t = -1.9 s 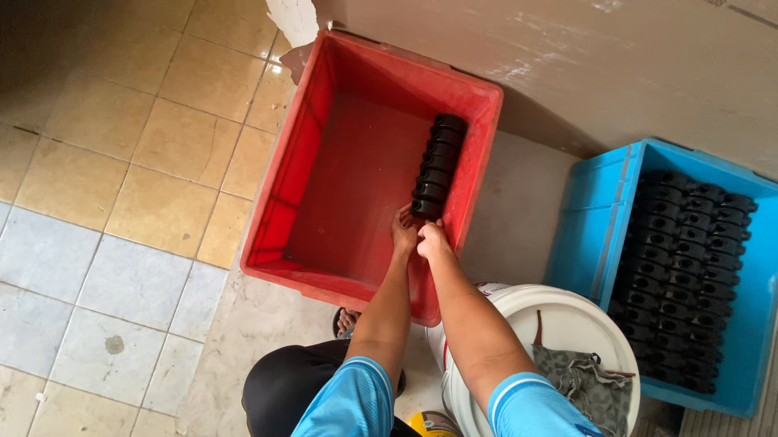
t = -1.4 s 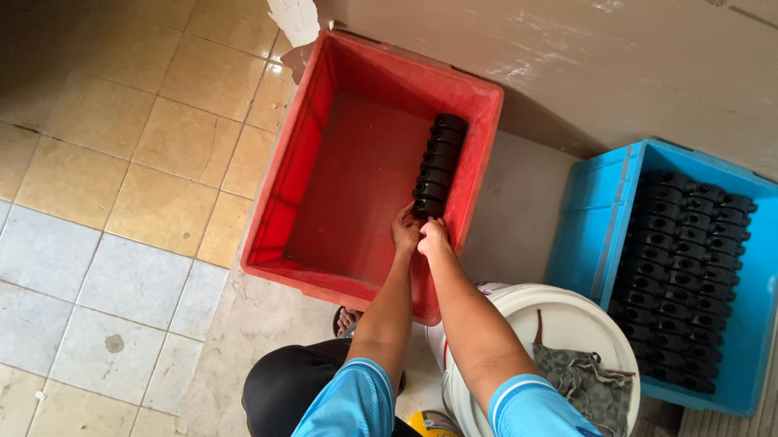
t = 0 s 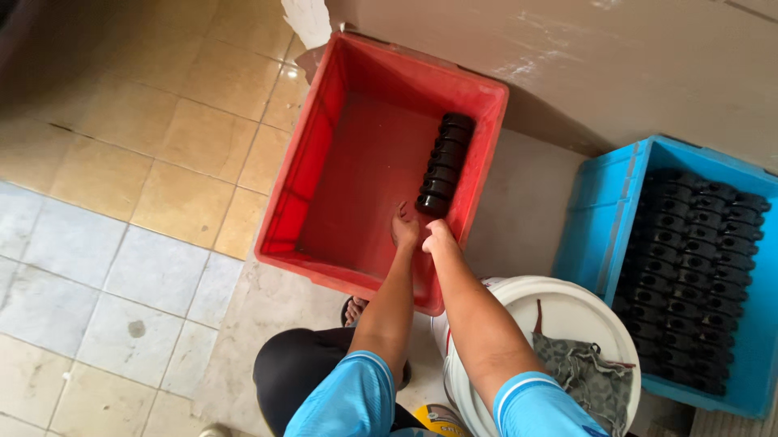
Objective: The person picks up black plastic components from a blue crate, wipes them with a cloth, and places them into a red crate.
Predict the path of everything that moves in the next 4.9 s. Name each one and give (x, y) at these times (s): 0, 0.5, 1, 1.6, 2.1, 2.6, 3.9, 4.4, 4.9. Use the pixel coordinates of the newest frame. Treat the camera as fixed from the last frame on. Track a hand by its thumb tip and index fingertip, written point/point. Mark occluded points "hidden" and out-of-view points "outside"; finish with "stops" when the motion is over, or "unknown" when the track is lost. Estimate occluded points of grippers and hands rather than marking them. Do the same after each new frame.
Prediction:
black round plastic component: hidden hidden hidden hidden (645, 310) (647, 316) (633, 328) (561, 339) (571, 334)
left hand: (415, 214)/(405, 199) (443, 192)/(441, 169) (631, 260)/(654, 245) (632, 286)/(633, 274) (621, 283)/(621, 275) (639, 270)/(646, 260) (620, 367)/(647, 310) (549, 368)/(543, 319) (573, 372)/(554, 312)
right hand: (416, 249)/(422, 231) (504, 187)/(488, 181) (776, 315)/(767, 293) (694, 309)/(688, 303) (637, 316)/(634, 298) (649, 317)/(649, 301) (666, 336)/(656, 305) (601, 349)/(589, 327) (582, 369)/(592, 320)

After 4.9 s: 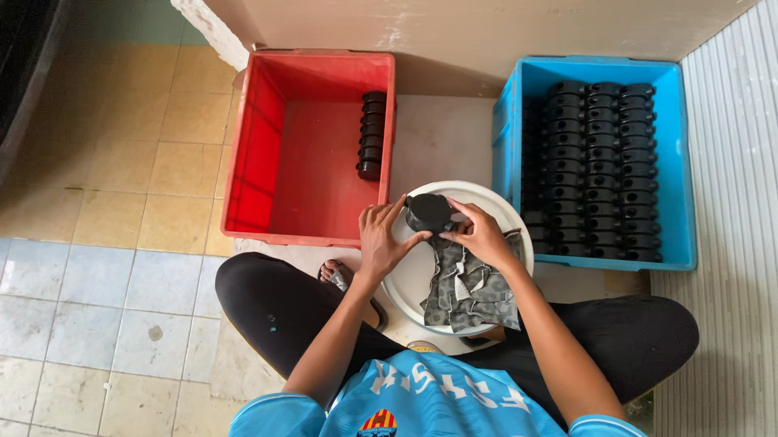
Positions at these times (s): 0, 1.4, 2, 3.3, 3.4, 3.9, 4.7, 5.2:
grey patterned cloth: (470, 284) (479, 279) (470, 268) (461, 268) (457, 260) (458, 261) (458, 269) (462, 271)
left hand: (429, 236)/(406, 196) (408, 229)/(406, 214) (410, 229)/(415, 215) (414, 233)/(417, 221) stops
right hand: (444, 236)/(447, 200) (466, 257)/(459, 232) (447, 251)/(443, 225) (420, 255)/(415, 231) (427, 238)/(428, 213) (419, 248)/(421, 218) (416, 264)/(414, 230) (422, 275)/(420, 239)

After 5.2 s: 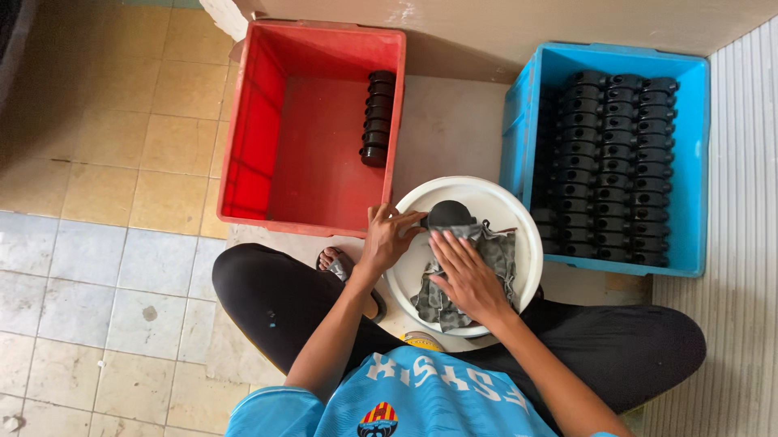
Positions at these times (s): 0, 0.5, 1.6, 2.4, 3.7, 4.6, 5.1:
black round plastic component: (449, 218) (444, 220) (447, 222) (448, 220) (446, 210) (439, 216) (434, 224)
left hand: (424, 229)/(425, 214) (422, 229)/(425, 214) (420, 230)/(425, 215) (422, 229)/(426, 214) (422, 220)/(422, 231) (415, 217)/(411, 214) (411, 228)/(411, 213)
right hand: (427, 276)/(426, 240) (447, 245)/(453, 208) (446, 273)/(451, 233) (446, 277)/(455, 235) (470, 249)/(489, 206) (443, 250)/(469, 204) (474, 254)/(472, 225)

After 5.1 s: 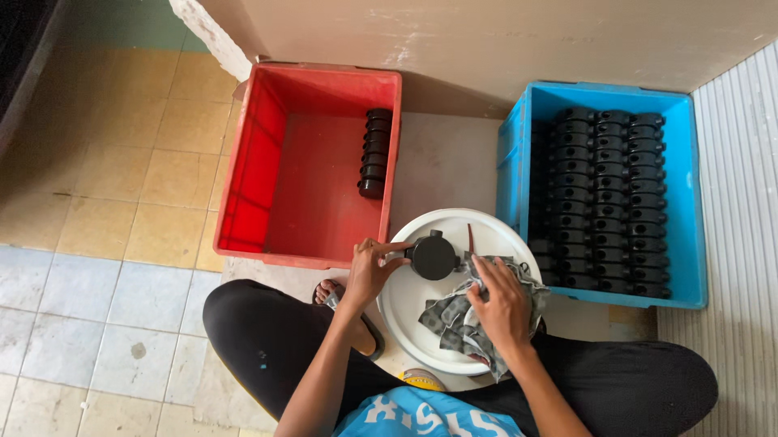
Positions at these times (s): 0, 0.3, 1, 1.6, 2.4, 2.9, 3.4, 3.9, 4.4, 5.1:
grey patterned cloth: (481, 313) (465, 305) (465, 304) (461, 307) (459, 311) (462, 313) (473, 302) (472, 301) (474, 305) (471, 308)
right hand: (474, 287)/(471, 258) (453, 287)/(442, 261) (420, 292)/(421, 256) (412, 304)/(419, 261) (422, 328)/(426, 280) (419, 320)/(423, 274) (436, 287)/(443, 246) (437, 292)/(438, 250) (442, 309)/(444, 267) (431, 299)/(437, 258)

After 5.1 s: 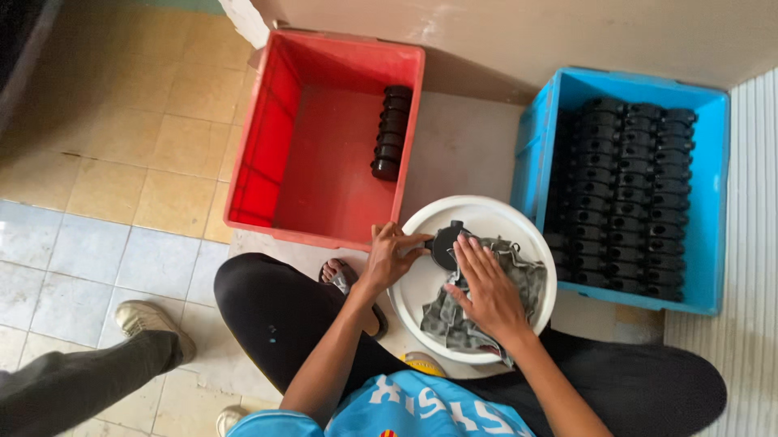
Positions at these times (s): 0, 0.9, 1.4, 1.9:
black round plastic component: (449, 248) (452, 245) (416, 216) (343, 167)
left hand: (428, 252)/(430, 237) (427, 249)/(428, 231) (397, 229)/(390, 208) (331, 174)/(320, 167)
right hand: (443, 285)/(452, 244) (449, 324)/(445, 287) (444, 250)/(448, 203) (362, 206)/(360, 156)

